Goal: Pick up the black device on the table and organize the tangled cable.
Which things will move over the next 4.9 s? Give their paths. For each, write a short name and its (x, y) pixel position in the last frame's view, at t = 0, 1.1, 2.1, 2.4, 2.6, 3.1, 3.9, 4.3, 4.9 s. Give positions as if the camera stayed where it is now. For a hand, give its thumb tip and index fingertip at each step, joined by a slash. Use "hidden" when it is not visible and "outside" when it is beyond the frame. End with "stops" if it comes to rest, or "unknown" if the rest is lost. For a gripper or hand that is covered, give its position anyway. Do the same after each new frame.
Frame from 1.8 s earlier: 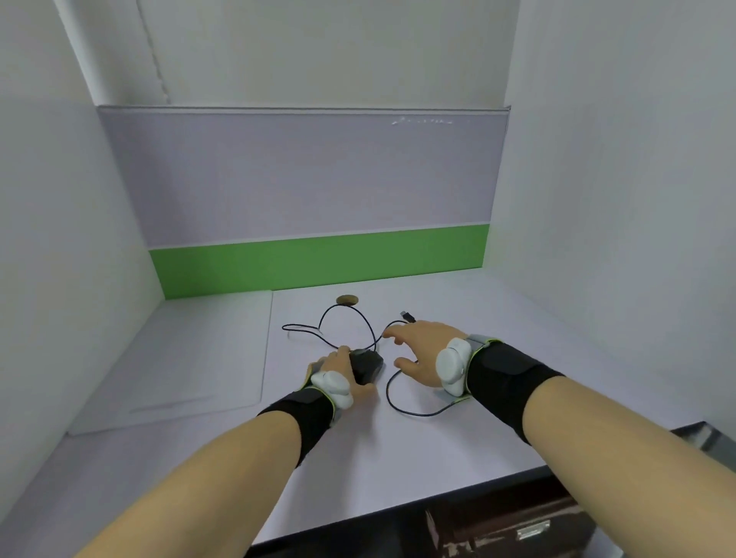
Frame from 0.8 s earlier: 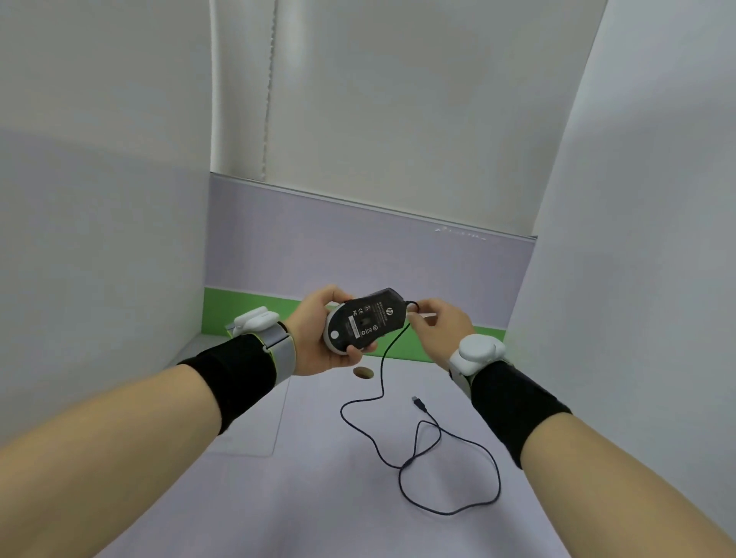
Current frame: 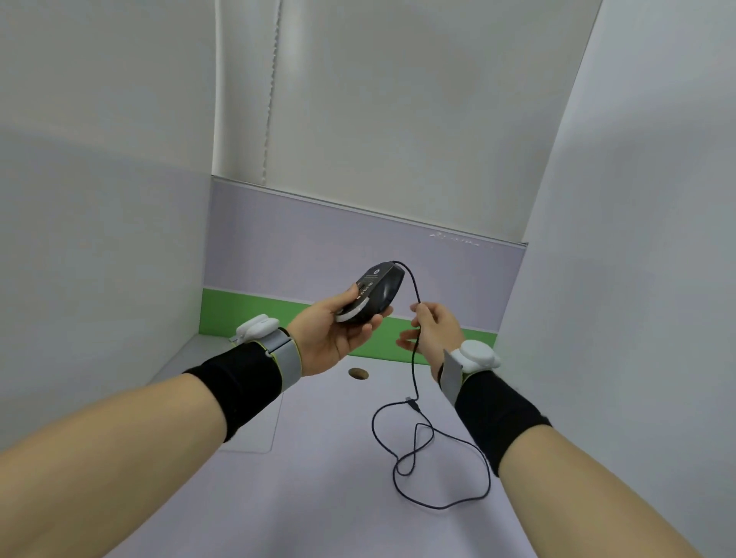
black wired computer mouse: (373, 292) (385, 363) (351, 320) (364, 347) (374, 360) (379, 338) (348, 344) (375, 373) (380, 323)
left hand: (362, 288)/(382, 298) (372, 359)/(375, 348) (348, 321)/(339, 324) (357, 345)/(355, 349) (362, 358)/(360, 364) (367, 342)/(372, 345) (347, 342)/(331, 340) (368, 369)/(362, 365) (370, 329)/(377, 336)
right hand: (421, 309)/(411, 309) (394, 325)/(404, 320) (388, 346)/(379, 343) (392, 327)/(388, 323) (395, 325)/(395, 318) (412, 333)/(403, 344) (394, 354)/(386, 362) (400, 344)/(399, 343) (394, 345)/(383, 351)

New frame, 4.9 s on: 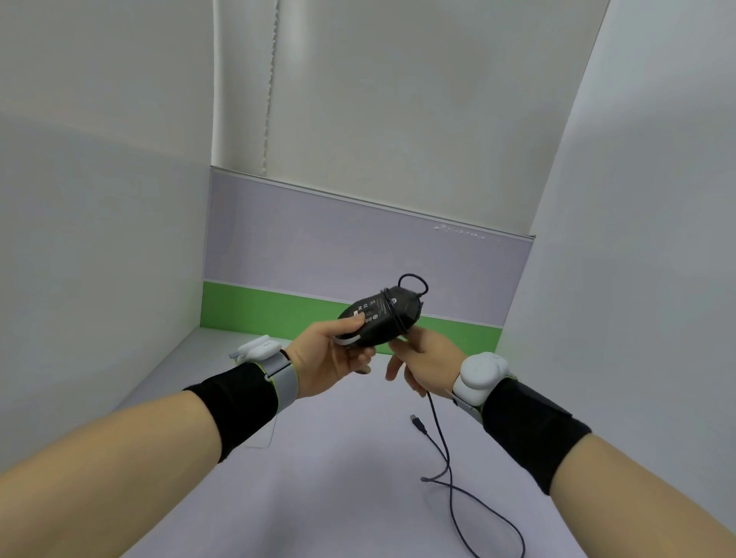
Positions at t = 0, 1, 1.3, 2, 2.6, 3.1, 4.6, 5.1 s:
black wired computer mouse: (379, 316) (371, 375) (377, 366) (358, 320) (351, 344) (373, 383) (346, 354) (365, 378)
left hand: (369, 323)/(377, 330) (367, 371)/(352, 361) (364, 360)/(369, 361) (354, 321)/(355, 327) (354, 343)/(331, 336) (368, 379)/(366, 367) (346, 353)/(329, 343) (359, 376)/(357, 360)
right hand: (394, 340)/(382, 345) (396, 346)/(390, 342) (399, 342)/(395, 345) (386, 362)/(374, 359) (395, 364)/(379, 360) (399, 355)/(396, 352) (383, 370)/(372, 370) (392, 348)/(385, 352)

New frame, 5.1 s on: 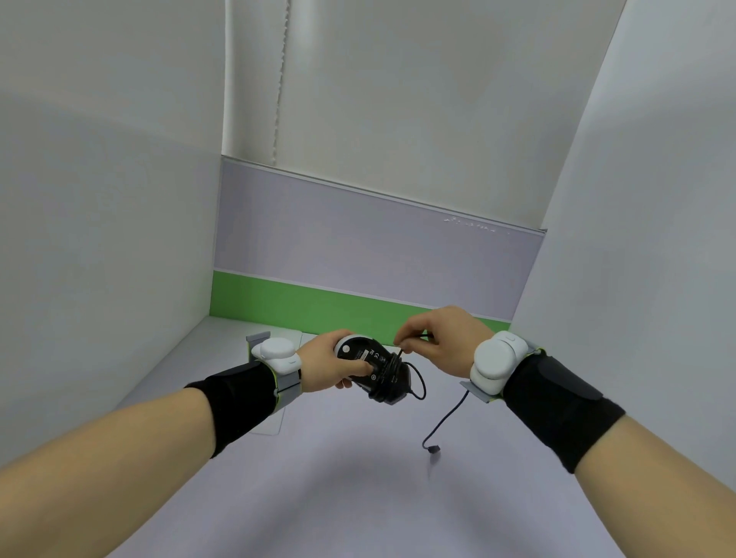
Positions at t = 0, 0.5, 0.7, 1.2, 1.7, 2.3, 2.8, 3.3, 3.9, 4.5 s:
black wired computer mouse: (375, 368) (387, 354) (384, 323) (342, 299) (365, 348) (386, 377) (383, 341) (371, 352) (399, 414) (442, 398)
left hand: (370, 367)/(367, 350) (373, 350)/(378, 353) (370, 329)/(380, 336) (340, 300)/(340, 301) (364, 349)/(351, 336) (372, 372)/(373, 373) (370, 348)/(386, 351) (373, 352)/(358, 346) (391, 408)/(394, 393) (427, 404)/(457, 409)
right hand: (403, 339)/(395, 343) (417, 329)/(412, 337) (411, 333)/(404, 352) (396, 355)/(386, 357) (403, 341)/(397, 345) (408, 341)/(403, 350) (402, 364)/(398, 371) (397, 386)/(392, 387) (404, 386)/(409, 376) (475, 389)/(458, 372)

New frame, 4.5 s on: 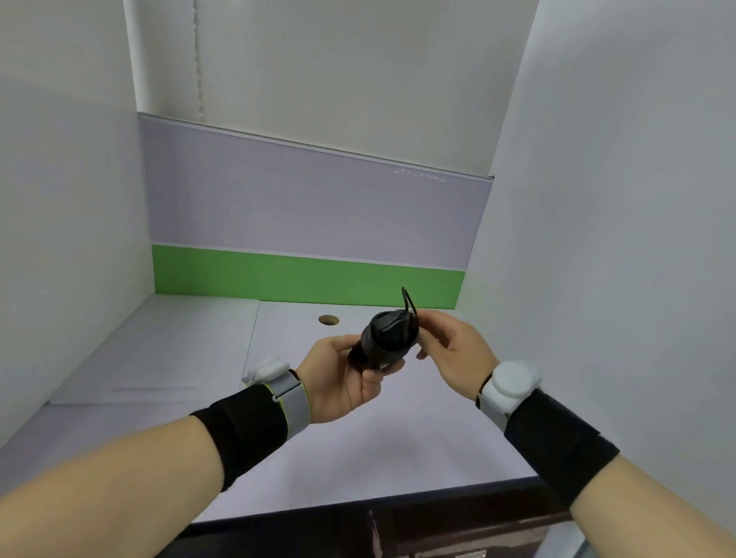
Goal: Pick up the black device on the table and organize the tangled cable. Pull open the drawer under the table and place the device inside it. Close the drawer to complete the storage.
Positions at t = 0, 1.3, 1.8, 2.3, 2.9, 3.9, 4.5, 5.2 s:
black wired computer mouse: (386, 339) outside (484, 526) (487, 536) outside outside outside outside
dark brown wooden drawer: (477, 549) (477, 549) (477, 549) outside outside outside outside outside
left hand: (373, 346)/(401, 348) outside (459, 550)/(457, 547) (452, 553)/(447, 548) outside outside outside outside/(471, 513)
right hand: (417, 327)/(400, 312) outside (490, 549)/(469, 552) (487, 552)/(474, 556) outside outside outside outside

